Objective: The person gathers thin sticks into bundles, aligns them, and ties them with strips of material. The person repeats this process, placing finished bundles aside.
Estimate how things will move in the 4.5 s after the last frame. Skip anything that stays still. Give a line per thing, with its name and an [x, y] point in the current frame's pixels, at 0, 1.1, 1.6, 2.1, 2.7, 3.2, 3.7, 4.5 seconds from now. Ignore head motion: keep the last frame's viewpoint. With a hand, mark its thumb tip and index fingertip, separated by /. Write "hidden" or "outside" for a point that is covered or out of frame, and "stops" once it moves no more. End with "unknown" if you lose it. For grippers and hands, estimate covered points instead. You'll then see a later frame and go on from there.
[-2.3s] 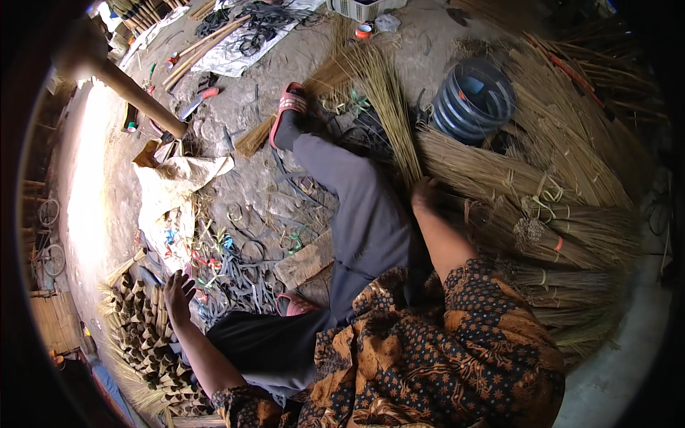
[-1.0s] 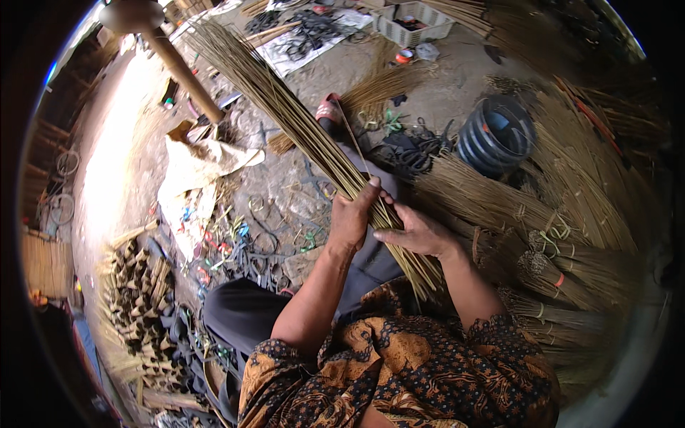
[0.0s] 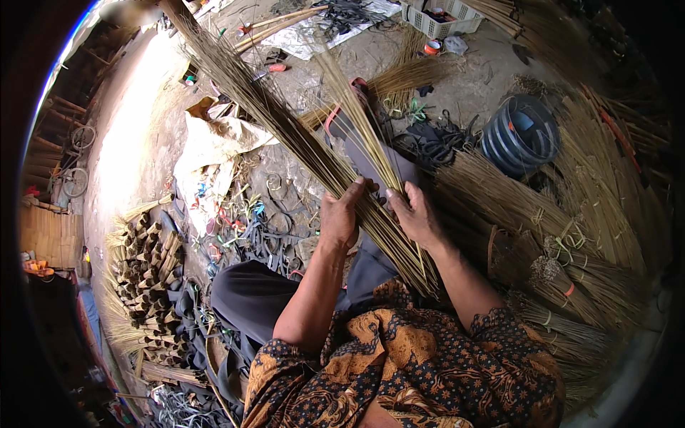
bundle of thin broom sticks: [305, 148] [304, 78] [298, 127] [305, 147] [339, 123] [330, 109] [321, 110] [312, 149]
small bunch of loose thin sticks: [366, 139] [442, 150] stops
left hand: [360, 178]/[365, 178] [345, 208]/[334, 202] [345, 204]/[337, 197] [342, 214]/[339, 205] [364, 223]/[355, 227] [355, 205]/[352, 212] [356, 203]/[345, 192] [357, 223]/[352, 210]
right hand: [386, 194]/[387, 197] [260, 141]/[245, 136] [270, 179]/[260, 170] [298, 207]/[290, 199] [305, 168]/[306, 162] [300, 168]/[297, 166] [290, 177]/[288, 176] [318, 214]/[321, 210]

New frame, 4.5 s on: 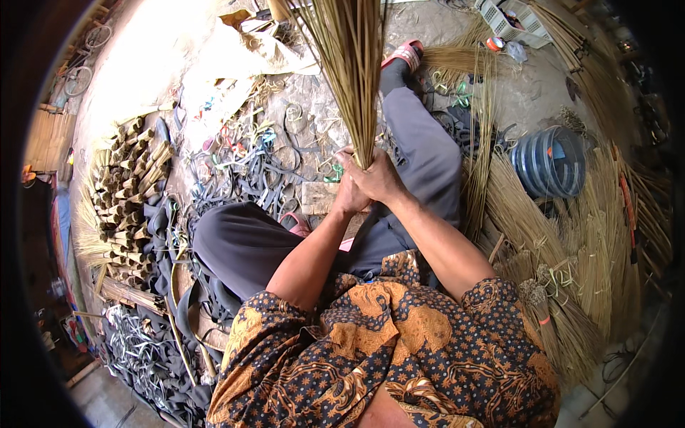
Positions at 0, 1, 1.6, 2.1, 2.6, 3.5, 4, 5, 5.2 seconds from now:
bundle of thin broom sticks: [355, 91] [428, 77] [402, 51] [400, 22] [191, 70] [163, 106] [279, 20] [339, 51] [328, 23]
dark rubber tying strip: hidden hidden hidden hidden hidden [318, 126] [319, 128] [296, 116] [304, 122]
left hand: [374, 182]/[373, 168] [398, 187]/[388, 187] [388, 183]/[377, 179] [358, 163]/[350, 156] [212, 118]/[206, 119] [192, 140]/[186, 150] [254, 122]/[240, 125] [290, 120]/[280, 120] [297, 128]/[286, 126]
right hand: [342, 161]/[344, 157] [380, 117]/[373, 117] [361, 117]/[353, 116] [352, 97]/[336, 100] [318, 130]/[325, 130] [313, 128]/[315, 130] [315, 123]/[313, 121] [303, 120]/[305, 139] [343, 144]/[347, 150]

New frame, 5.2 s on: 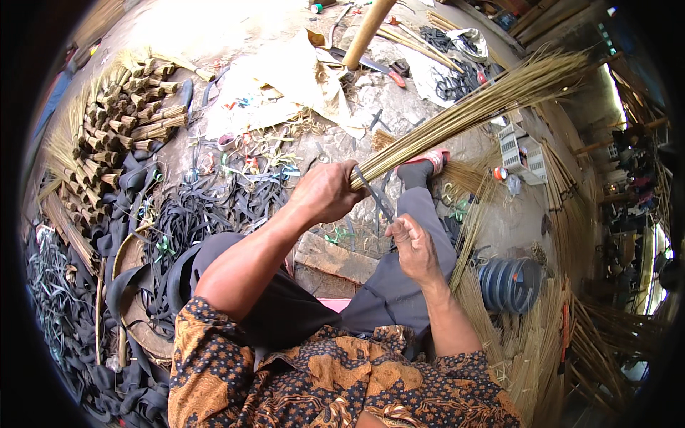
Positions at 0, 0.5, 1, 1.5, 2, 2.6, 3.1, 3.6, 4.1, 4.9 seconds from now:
bundle of thin broom sticks: [439, 128] [460, 196] [441, 174] [432, 147] [453, 166] [447, 158] [441, 153] [478, 194] [465, 170] [448, 123]
dark rubber tying strip: [370, 190] [379, 231] [361, 190] [364, 195] [384, 203] [383, 195] [381, 197] [395, 233] [383, 206] [388, 187]
left hand: [365, 193]/[353, 184] [389, 268]/[383, 263] [357, 206]/[352, 203] [351, 189]/[346, 179] [376, 222]/[367, 212] [385, 216]/[374, 189] [374, 198]/[353, 191] [406, 231]/[406, 252] [383, 220]/[367, 209] [396, 190]/[387, 178]
right hand: [394, 225]/[390, 230] [379, 220]/[374, 208] [360, 184]/[361, 190] [376, 220]/[371, 223] [391, 215]/[384, 203] [395, 200]/[385, 197] [400, 214]/[399, 231] [405, 226]/[401, 222] [392, 202]/[396, 186] [397, 201]/[401, 199]

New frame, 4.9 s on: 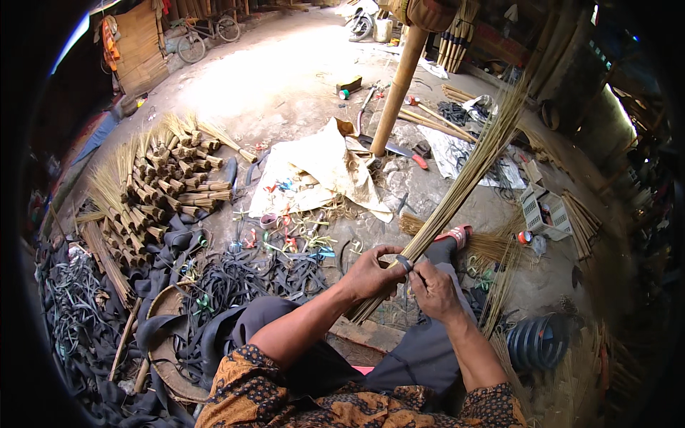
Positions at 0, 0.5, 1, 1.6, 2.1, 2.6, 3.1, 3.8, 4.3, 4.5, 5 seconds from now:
bundle of thin broom sticks: [452, 203] [423, 185] [427, 190] [362, 209] [313, 202] [363, 203] [354, 235] [356, 217] [172, 99] hidden hidden
dark rubber tying strip: [405, 263] [392, 248] [396, 247] [380, 310] [368, 318] [396, 303] [390, 301] [384, 299] [173, 101] hidden hidden
left hand: [410, 266]/[405, 256] [395, 249]/[394, 243] [398, 251]/[401, 247] [396, 261]/[389, 273] [361, 247]/[351, 261] [404, 242]/[388, 251] [381, 302]/[369, 312] [409, 315]/[406, 312] [149, 75]/[140, 69] [217, 130]/[223, 122] [269, 192]/[274, 187]
right hand: [412, 275]/[415, 273] [400, 259]/[409, 253] [409, 259]/[417, 243] [362, 335]/[368, 337] [352, 339]/[357, 333] [446, 312]/[454, 302] [440, 326]/[444, 321] [379, 339]/[388, 312] [407, 330]/[411, 319] [396, 319]/[398, 314] [384, 318]/[387, 321]

